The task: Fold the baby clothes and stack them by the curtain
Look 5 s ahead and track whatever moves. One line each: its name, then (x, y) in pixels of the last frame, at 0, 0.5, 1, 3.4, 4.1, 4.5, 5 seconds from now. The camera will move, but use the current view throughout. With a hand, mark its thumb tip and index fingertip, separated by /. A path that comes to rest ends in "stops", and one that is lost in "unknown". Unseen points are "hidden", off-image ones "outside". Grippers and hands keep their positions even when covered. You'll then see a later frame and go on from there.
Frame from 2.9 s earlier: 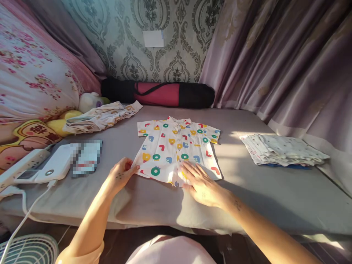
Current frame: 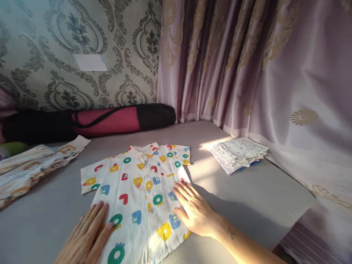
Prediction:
white baby shirt with colorful letters: (142, 192) (142, 192) (142, 192) (144, 195) (135, 194) stops
right hand: (176, 210)/(172, 190) (177, 212)/(173, 192) (179, 209)/(172, 190) (178, 233)/(176, 232) (156, 163)/(152, 157) (148, 163)/(150, 154) (149, 160)/(151, 153)

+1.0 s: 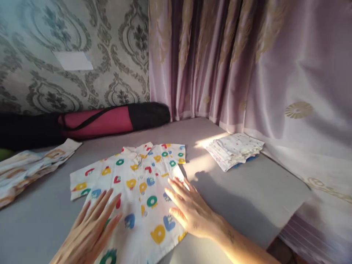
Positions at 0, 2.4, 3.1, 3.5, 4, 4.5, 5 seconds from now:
white baby shirt with colorful letters: (136, 192) (135, 199) (127, 199) stops
right hand: (172, 212)/(166, 192) (170, 238)/(169, 237) (150, 164)/(146, 158) (141, 165)/(144, 155) (142, 162)/(145, 154) (150, 155)/(154, 147) (137, 167)/(135, 159)

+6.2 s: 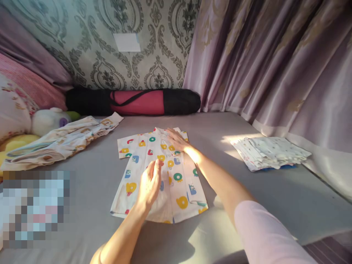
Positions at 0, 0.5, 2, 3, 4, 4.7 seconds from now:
white baby shirt with colorful letters: (159, 170) (159, 170) (161, 172) (160, 171) (172, 169) (172, 170)
left hand: (160, 160)/(165, 165) (165, 163)/(167, 167) (126, 181)/(122, 191) (125, 183)/(123, 191) (141, 196)/(149, 180) (149, 205)/(147, 213)
right hand: (168, 138)/(166, 132) (180, 181)/(181, 165) (160, 142)/(161, 134) (125, 145)/(123, 145) (166, 145)/(165, 135) (171, 143)/(168, 140)

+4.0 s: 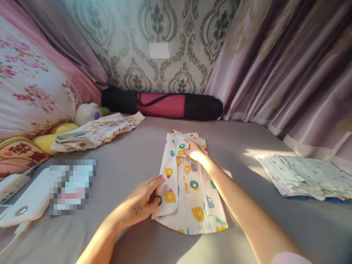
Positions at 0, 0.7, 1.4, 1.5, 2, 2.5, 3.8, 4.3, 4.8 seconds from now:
left hand: (157, 198)/(165, 183) (165, 209)/(163, 218) (175, 218)/(174, 200) (173, 214)/(172, 204) (170, 199)/(171, 205) (173, 199)/(170, 206) (178, 205)/(179, 182) (177, 207)/(179, 186) (176, 143)/(177, 141)
right hand: (183, 150)/(184, 139) (189, 149)/(186, 145) (168, 136)/(170, 135) (168, 137)/(169, 135) (181, 142)/(184, 141) (185, 137)/(184, 137) (161, 144)/(165, 137) (162, 142)/(163, 136) (189, 142)/(191, 136)

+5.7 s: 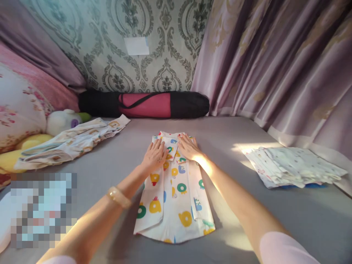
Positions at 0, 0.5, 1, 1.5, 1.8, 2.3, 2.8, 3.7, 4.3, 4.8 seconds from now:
white baby shirt with colorful letters: (173, 182) (173, 182) (173, 182) (173, 182) (173, 182) (173, 181) (173, 163) stops
left hand: (167, 151)/(164, 143) (166, 176)/(161, 161) (164, 202)/(161, 182) (146, 249)/(156, 226) (140, 237)/(153, 230) (140, 219)/(154, 207) unknown
right hand: (178, 144)/(177, 137) (180, 160)/(179, 149) (185, 199)/(184, 180) (206, 246)/(195, 224) (210, 238)/(201, 232) (211, 215)/(192, 199) (200, 179)/(199, 185) (200, 182)/(196, 176) (179, 190)/(171, 176) (184, 187)/(177, 173)

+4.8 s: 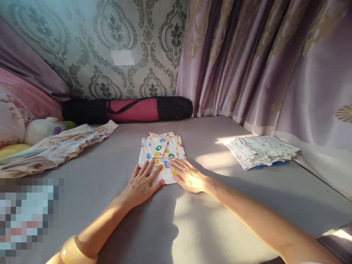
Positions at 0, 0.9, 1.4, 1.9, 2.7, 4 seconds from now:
left hand: (161, 181)/(161, 166) (134, 179)/(129, 184) (138, 181)/(135, 186) (139, 180)/(134, 188) (159, 185)/(164, 168) (125, 160)/(133, 159)
right hand: (173, 177)/(166, 166) (194, 174)/(194, 178) (187, 170)/(187, 168) (186, 170)/(185, 166) (172, 185)/(161, 174) (150, 175)/(141, 176)

